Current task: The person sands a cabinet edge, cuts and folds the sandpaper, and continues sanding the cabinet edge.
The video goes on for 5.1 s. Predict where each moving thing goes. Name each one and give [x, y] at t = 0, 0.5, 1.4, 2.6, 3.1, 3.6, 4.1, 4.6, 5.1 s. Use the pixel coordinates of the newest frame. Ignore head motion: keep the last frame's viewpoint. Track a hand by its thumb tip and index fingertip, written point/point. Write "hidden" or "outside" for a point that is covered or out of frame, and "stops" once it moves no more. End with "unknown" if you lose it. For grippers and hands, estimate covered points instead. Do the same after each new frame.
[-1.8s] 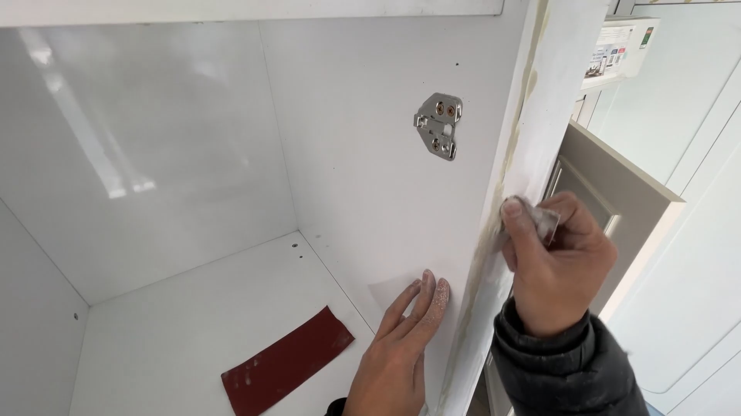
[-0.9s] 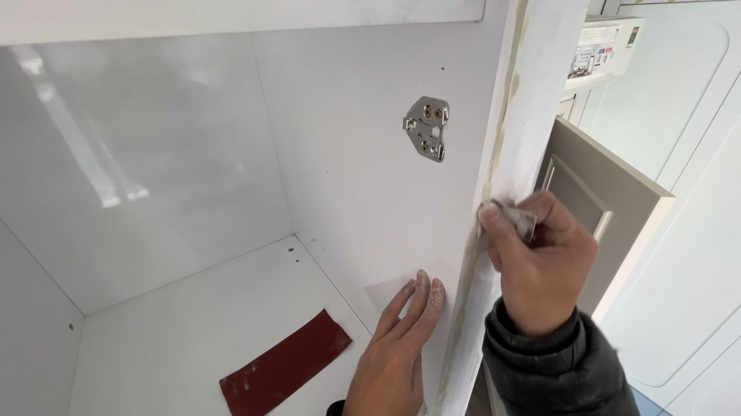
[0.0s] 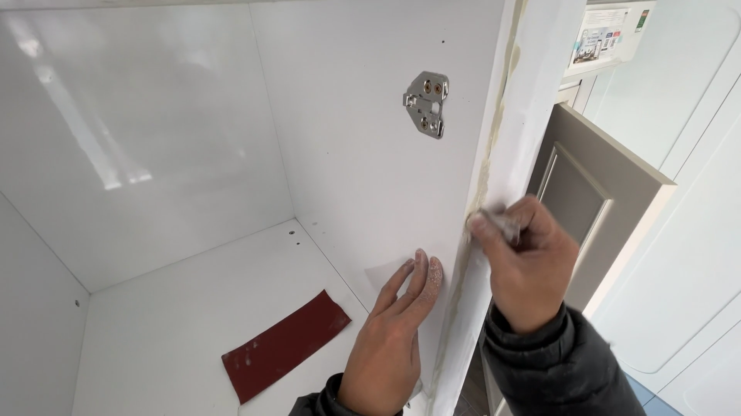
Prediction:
small folded dusty sandpaper piece: [502, 224] [589, 257] [553, 359] [485, 358] [488, 352] [552, 373] [406, 368] [416, 380] [417, 387]
left hand: [397, 319]/[439, 265] [424, 322]/[419, 276] [432, 376]/[418, 330] [416, 358]/[389, 325] [439, 399]/[392, 328] [410, 372]/[389, 337] [397, 373]/[399, 367] [401, 382]/[404, 378] [413, 387]/[403, 387]
right hand: [477, 214]/[508, 248] [600, 250]/[579, 255] [534, 346]/[559, 369] [475, 352]/[488, 364] [478, 340]/[484, 358] [547, 351]/[522, 374] [417, 372]/[414, 387] [417, 390]/[418, 386] [426, 395]/[419, 389]

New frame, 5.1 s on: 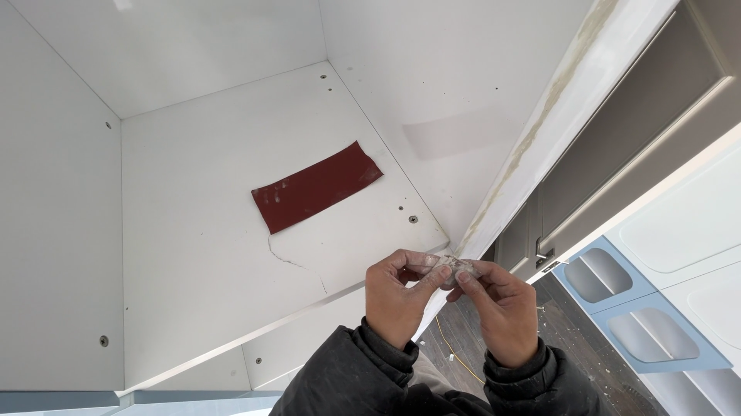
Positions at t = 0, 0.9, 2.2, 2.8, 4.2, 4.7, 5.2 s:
small folded dusty sandpaper piece: [453, 268] [479, 265] [682, 63] [720, 58] [735, 9] [650, 92] [684, 70]
left hand: [449, 268]/[438, 266] [467, 266]/[465, 259] [507, 211]/[498, 160] [503, 223]/[501, 171] [490, 255]/[489, 180] [470, 240]/[491, 179] [447, 226]/[501, 178]
right hand: [460, 276]/[453, 270] [477, 273]/[475, 266] [646, 43]/[656, 47] [658, 28]/[676, 41] [655, 3]/[665, 43] [603, 68]/[623, 88] [618, 62]/[649, 83]

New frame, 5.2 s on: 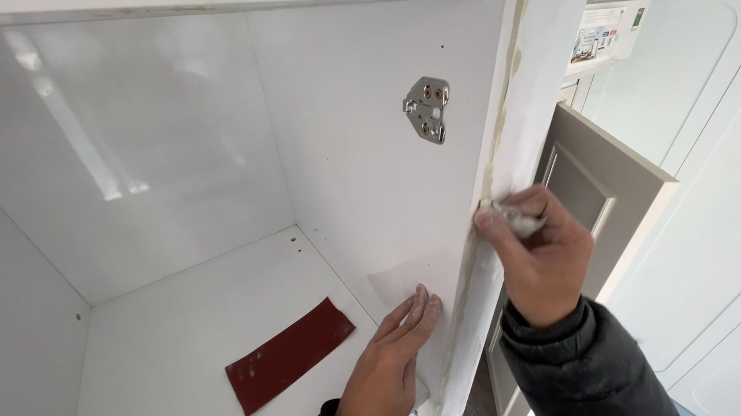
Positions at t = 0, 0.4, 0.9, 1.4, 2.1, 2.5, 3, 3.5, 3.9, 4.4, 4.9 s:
small folded dusty sandpaper piece: [515, 220] [501, 248] [506, 229] [514, 219] [518, 201] [511, 219] [500, 235] [515, 216] [516, 216] [501, 244] [546, 156]
left hand: [408, 347]/[438, 299] [410, 344]/[437, 297] [418, 345]/[436, 299] [418, 344]/[437, 299] [425, 317]/[427, 260] [421, 311]/[430, 258] [416, 307]/[427, 253] [407, 310]/[426, 259] [407, 309]/[426, 258] [413, 312]/[433, 258] [416, 325]/[435, 276]
right hand: [480, 218]/[501, 228] [471, 239]/[492, 249] [469, 225]/[491, 237] [479, 215]/[496, 225] [486, 198]/[506, 215] [479, 215]/[496, 229] [471, 225]/[494, 241] [484, 212]/[501, 223] [482, 212]/[502, 226] [471, 226]/[488, 239] [504, 157]/[523, 165]

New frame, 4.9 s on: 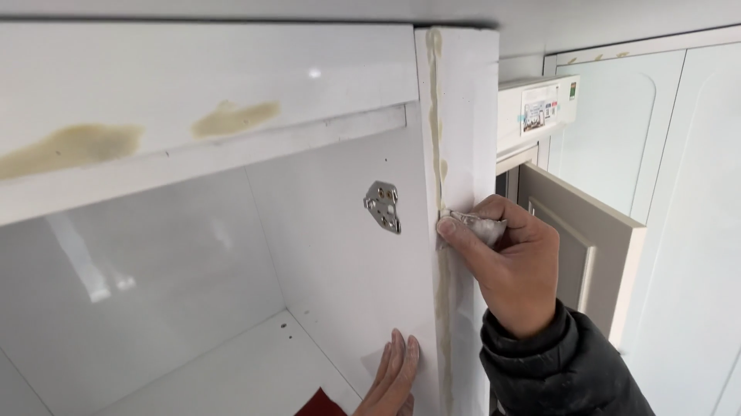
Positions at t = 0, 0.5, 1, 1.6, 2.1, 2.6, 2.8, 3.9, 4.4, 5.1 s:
small folded dusty sandpaper piece: [479, 226] [482, 237] [487, 218] [486, 201] [489, 213] [475, 157] [488, 191] [475, 79] [479, 79] [473, 75]
left hand: [403, 398]/[415, 343] [397, 397]/[420, 340] [405, 400]/[421, 343] [420, 397]/[427, 347] outside/[427, 342] outside/[413, 352] outside/[416, 351] unknown
right hand: [446, 230]/[463, 235] [452, 237]/[472, 235] [455, 224]/[474, 221] [452, 200]/[477, 206] [456, 212]/[479, 214] [438, 155]/[462, 158] [446, 193]/[472, 202] [445, 80]/[469, 105] [445, 67]/[480, 106] [438, 64]/[472, 92]

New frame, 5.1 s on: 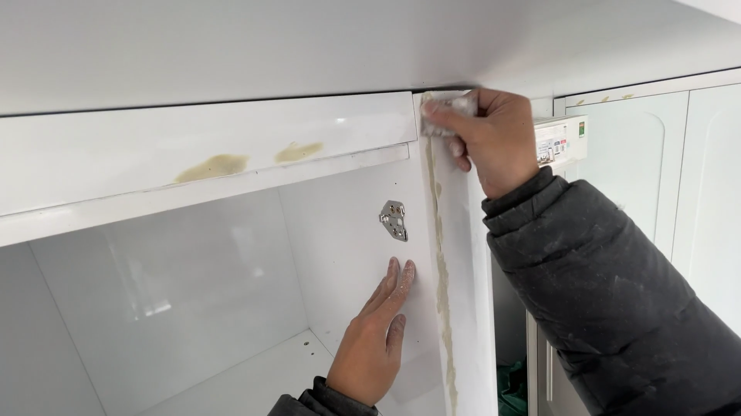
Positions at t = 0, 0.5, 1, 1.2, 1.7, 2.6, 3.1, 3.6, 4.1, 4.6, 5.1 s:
small folded dusty sandpaper piece: [450, 111] [444, 105] [450, 99] [453, 96] [442, 104] [450, 98] [447, 106] [461, 135] [453, 192] [457, 173] [451, 190]
left hand: [393, 319]/[409, 265] [392, 319]/[407, 263] [392, 322]/[410, 265] [392, 324]/[410, 266] [392, 324]/[409, 266] [394, 327]/[409, 269] [395, 332]/[410, 272] [395, 341]/[411, 282] [394, 350]/[410, 289] [393, 356]/[408, 298] [388, 349]/[407, 296]
right hand: [424, 104]/[451, 123] [425, 99]/[456, 118] [425, 94]/[437, 105] [428, 95]/[438, 107] [426, 98]/[432, 110] [427, 96]/[436, 106] [431, 101]/[436, 111] [431, 134]/[463, 156] [430, 184]/[448, 196] [431, 172]/[454, 193] [425, 179]/[451, 200]

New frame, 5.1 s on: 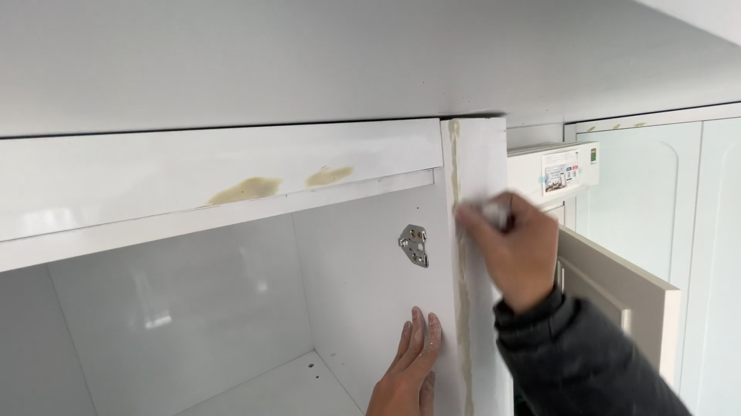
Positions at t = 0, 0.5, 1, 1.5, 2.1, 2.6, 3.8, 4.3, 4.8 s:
small folded dusty sandpaper piece: [490, 214] [495, 197] [504, 195] [500, 211] [500, 340] outside outside outside outside
left hand: [417, 372]/[438, 318] [416, 377]/[440, 318] [411, 380]/[445, 319] [421, 377]/[441, 325] [460, 393]/[446, 337] outside outside outside outside
right hand: [463, 201]/[489, 223] [463, 194]/[494, 218] [472, 186]/[509, 216] [467, 206]/[496, 232] [487, 331]/[491, 346] outside outside outside outside

